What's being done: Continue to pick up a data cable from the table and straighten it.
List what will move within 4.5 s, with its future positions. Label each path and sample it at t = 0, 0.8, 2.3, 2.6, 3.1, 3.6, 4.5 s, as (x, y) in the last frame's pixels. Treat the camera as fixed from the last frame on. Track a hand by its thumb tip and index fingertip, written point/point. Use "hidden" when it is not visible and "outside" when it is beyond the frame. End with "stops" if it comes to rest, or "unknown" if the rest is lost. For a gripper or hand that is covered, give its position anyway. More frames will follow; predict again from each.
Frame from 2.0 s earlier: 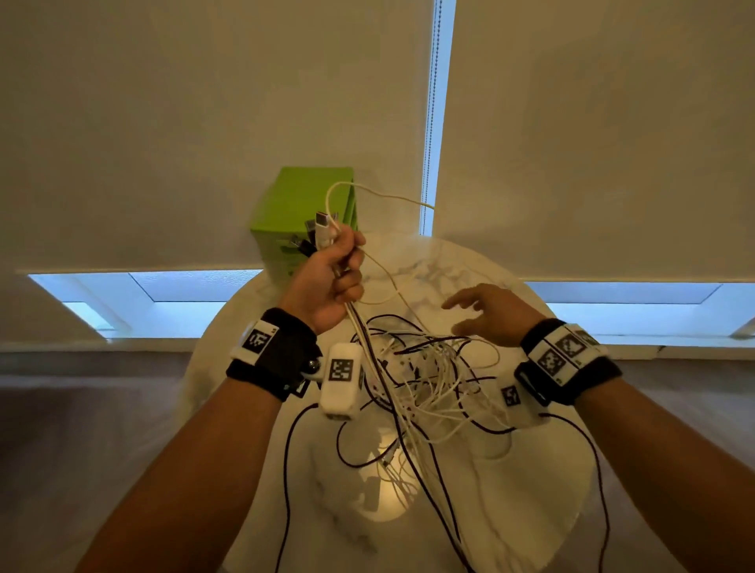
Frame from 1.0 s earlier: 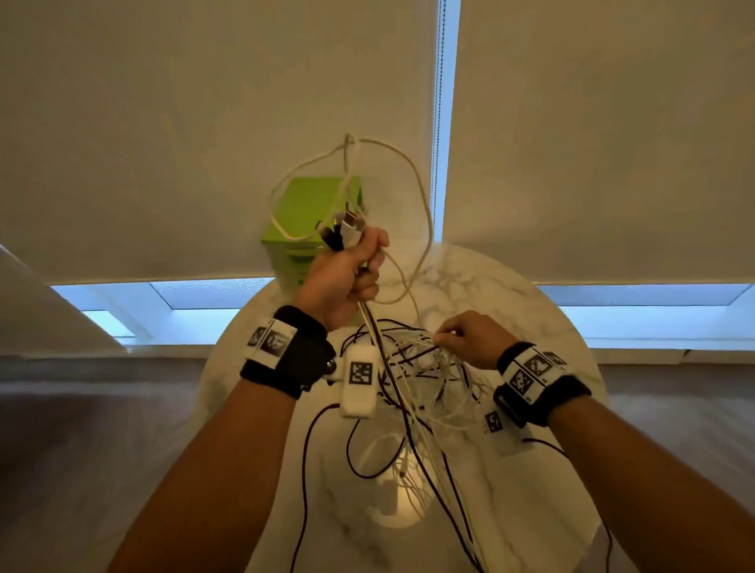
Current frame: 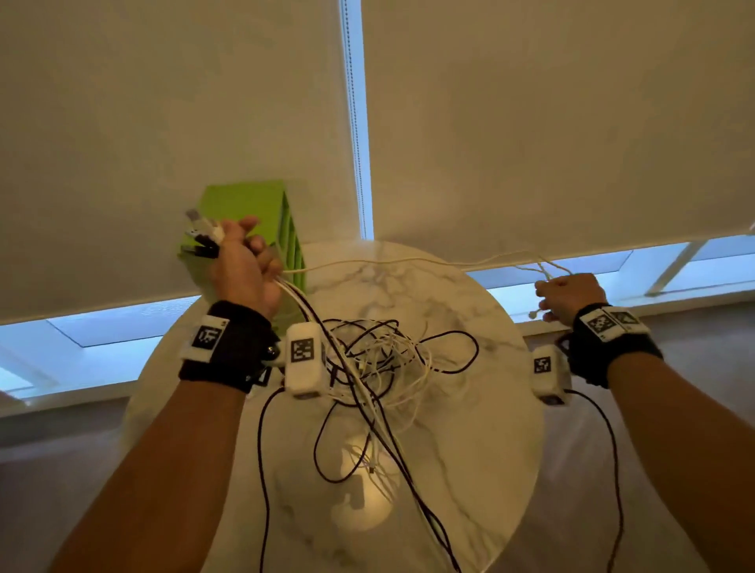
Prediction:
bundle of black and white data cables: (290, 291) (502, 299) (659, 370) (666, 366) (639, 363) (484, 326) (287, 405)
white data cable: hidden hidden (749, 337) (718, 269) (722, 342) (262, 88) hidden
left hand: (231, 220)/(255, 224) (478, 187)/(514, 206) (673, 397)/(680, 341) (659, 365)/(637, 366) (663, 280)/(671, 314) (440, 245)/(466, 282) (250, 330)/(252, 374)
right hand: (535, 286)/(536, 296) (510, 384)/(537, 399) (656, 374)/(657, 393) (656, 368)/(655, 380) (679, 372)/(680, 328) (523, 344)/(546, 365) (426, 385)/(409, 368)

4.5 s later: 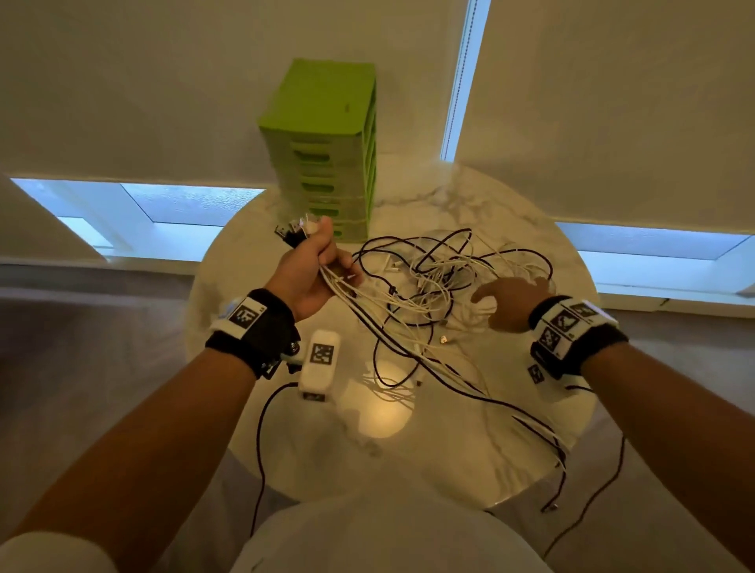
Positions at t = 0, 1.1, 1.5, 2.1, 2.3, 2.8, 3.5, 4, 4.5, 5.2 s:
bundle of black and white data cables: (352, 301) (378, 310) (396, 304) (407, 273) (402, 254) (358, 247) (411, 252) (391, 212) (401, 259) (376, 204)
white data cable: hidden hidden hidden hidden hidden (425, 252) (470, 206) (448, 122) (472, 66) outside
left hand: (327, 219)/(325, 261) (391, 267)/(390, 249) (414, 248)/(406, 246) (410, 196)/(416, 207) (405, 136)/(399, 182) (377, 153)/(392, 145) (439, 160)/(459, 163) (407, 93)/(429, 99) (451, 183)/(447, 203) (346, 81)/(362, 107)
right hand: (488, 319)/(472, 299) (404, 240)/(402, 237) (387, 215)/(386, 213) (378, 167)/(364, 171) (408, 161)/(403, 141) (459, 251)/(456, 251) (455, 251)/(459, 263) (441, 217)/(443, 185) (478, 33)/(462, 63) (524, 227)/(527, 252)

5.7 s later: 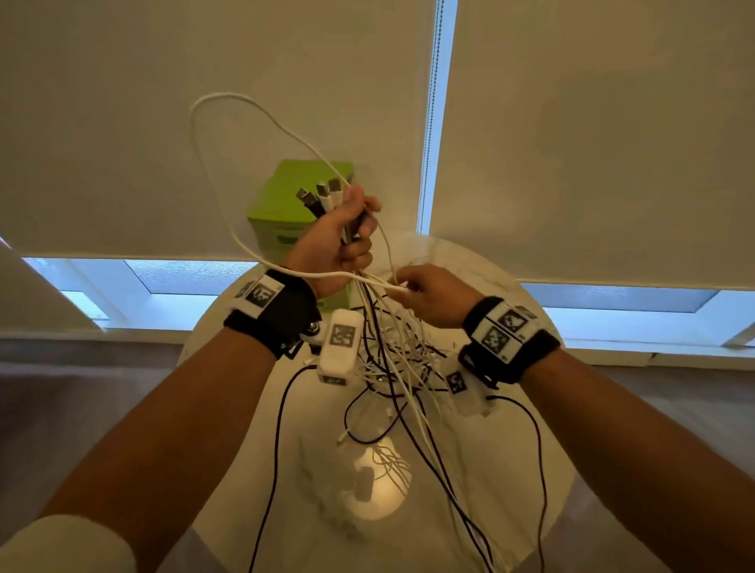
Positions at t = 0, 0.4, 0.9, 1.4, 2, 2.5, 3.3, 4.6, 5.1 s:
bundle of black and white data cables: (363, 298) (382, 351) (342, 334) (537, 327) (618, 362) (626, 383) (648, 403) (646, 446) (629, 431)
white data cable: (230, 97) (456, 178) (571, 307) hidden hidden hidden hidden hidden hidden
left hand: (358, 190)/(378, 204) (415, 286)/(417, 305) (350, 254)/(358, 268) (544, 221)/(552, 256) (647, 266)/(646, 313) (688, 314)/(682, 344) (695, 333)/(692, 382) (664, 391)/(662, 380) (636, 353)/(652, 343)
right hand: (386, 288)/(385, 291) (412, 191)/(405, 212) (572, 244)/(568, 245) (575, 335)/(563, 302) (574, 410)/(588, 442) (605, 445)/(624, 469) (654, 434)/(646, 439) (625, 349)/(632, 363) (605, 323)/(591, 341)

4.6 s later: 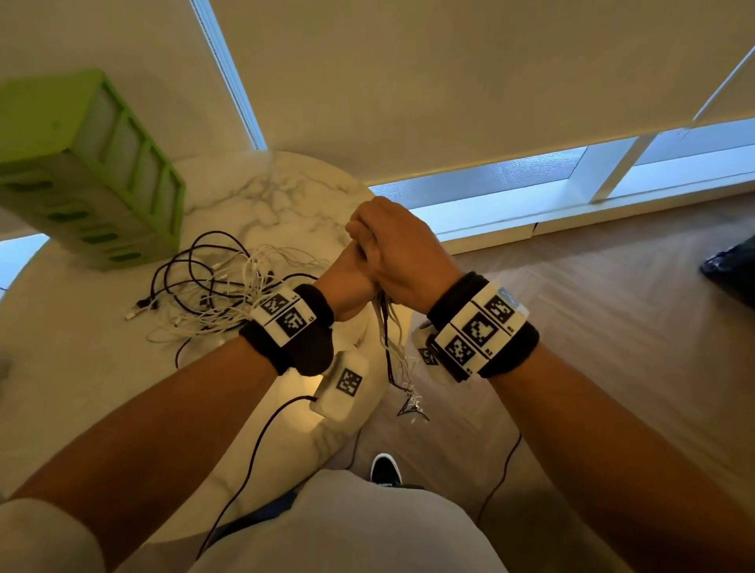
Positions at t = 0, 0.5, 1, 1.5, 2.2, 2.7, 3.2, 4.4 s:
bundle of black and white data cables: (387, 313) (361, 304) (333, 281) (221, 283) (168, 335) (204, 340) (145, 318) (98, 288)
white data cable: hidden hidden hidden hidden (326, 295) (273, 249) (241, 231) (153, 240)
left hand: (404, 257)/(406, 246) (365, 226)/(369, 212) (335, 202)/(339, 205) (180, 178)/(204, 208) (168, 239)/(171, 263) (215, 260)/(224, 266) (92, 225)/(105, 238) (29, 187)/(70, 201)
right hand: (350, 225)/(359, 238) (306, 201)/(319, 225) (281, 152)/(274, 180) (349, 310)/(348, 300) (344, 310)/(356, 306) (246, 258)/(240, 264) (258, 196)/(261, 206) (112, 264)/(124, 270)

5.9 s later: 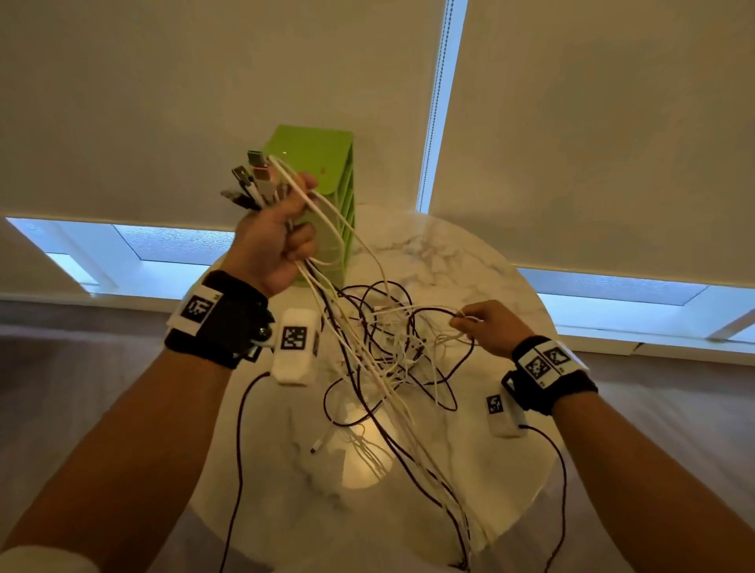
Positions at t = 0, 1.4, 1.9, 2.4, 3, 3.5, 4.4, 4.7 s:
bundle of black and white data cables: (321, 289) (305, 331) (279, 344) (304, 347) (355, 382) (330, 368) (419, 343) (513, 341)
white data cable: (342, 225) (191, 173) (140, 232) (172, 239) (307, 260) (270, 360) hidden hidden
left hand: (300, 184)/(316, 186) (302, 241)/(321, 241) (241, 252)/(261, 249) (263, 252)/(282, 248) (355, 307)/(362, 314) (319, 283)/(332, 295) (462, 267)/(467, 284) (528, 244)/(539, 275)
right hand: (449, 322)/(457, 335) (443, 294)/(448, 308) (491, 325)/(497, 331) (373, 322)/(376, 325) (374, 327)/(379, 288) (395, 311)/(394, 307) (525, 298)/(541, 269) (483, 375)/(511, 392)

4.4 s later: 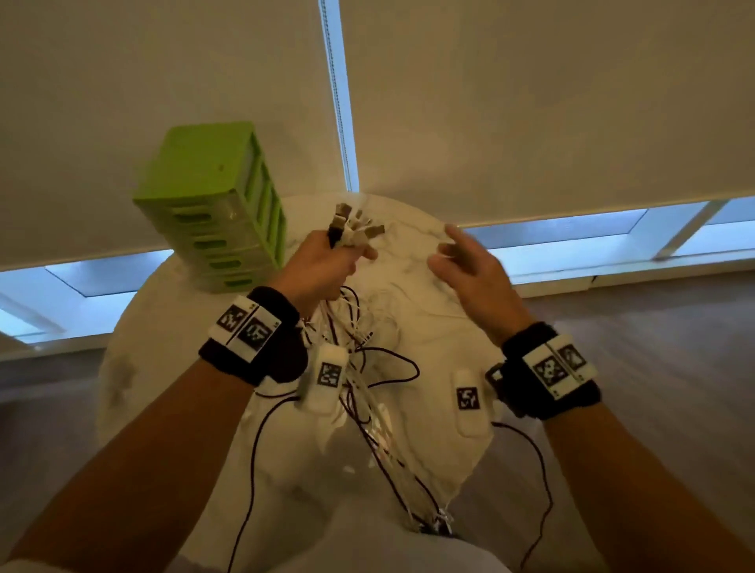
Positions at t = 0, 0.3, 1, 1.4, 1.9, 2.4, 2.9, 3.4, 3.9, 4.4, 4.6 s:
bundle of black and white data cables: (336, 325) (420, 303) (376, 297) (338, 343) (267, 371) (260, 372) (257, 379) (263, 371) (269, 374) (265, 384) (271, 383)
left hand: (364, 240)/(372, 257) (410, 205)/(421, 234) (346, 236)/(373, 259) (330, 265)/(314, 305) (255, 284)/(261, 300) (257, 301)/(252, 299) (275, 323)/(272, 322) (250, 304)/(255, 301) (257, 302)/(265, 298) (248, 310)/(256, 307) (250, 309)/(259, 307)
right hand: (428, 259)/(445, 227) (405, 343)/(436, 353) (499, 350)/(504, 349) (308, 233)/(302, 221) (198, 284)/(191, 273) (207, 287)/(217, 299) (214, 271)/(225, 299) (374, 333)/(369, 334) (386, 327)/(375, 318) (374, 340)/(373, 340) (363, 295)/(367, 294)

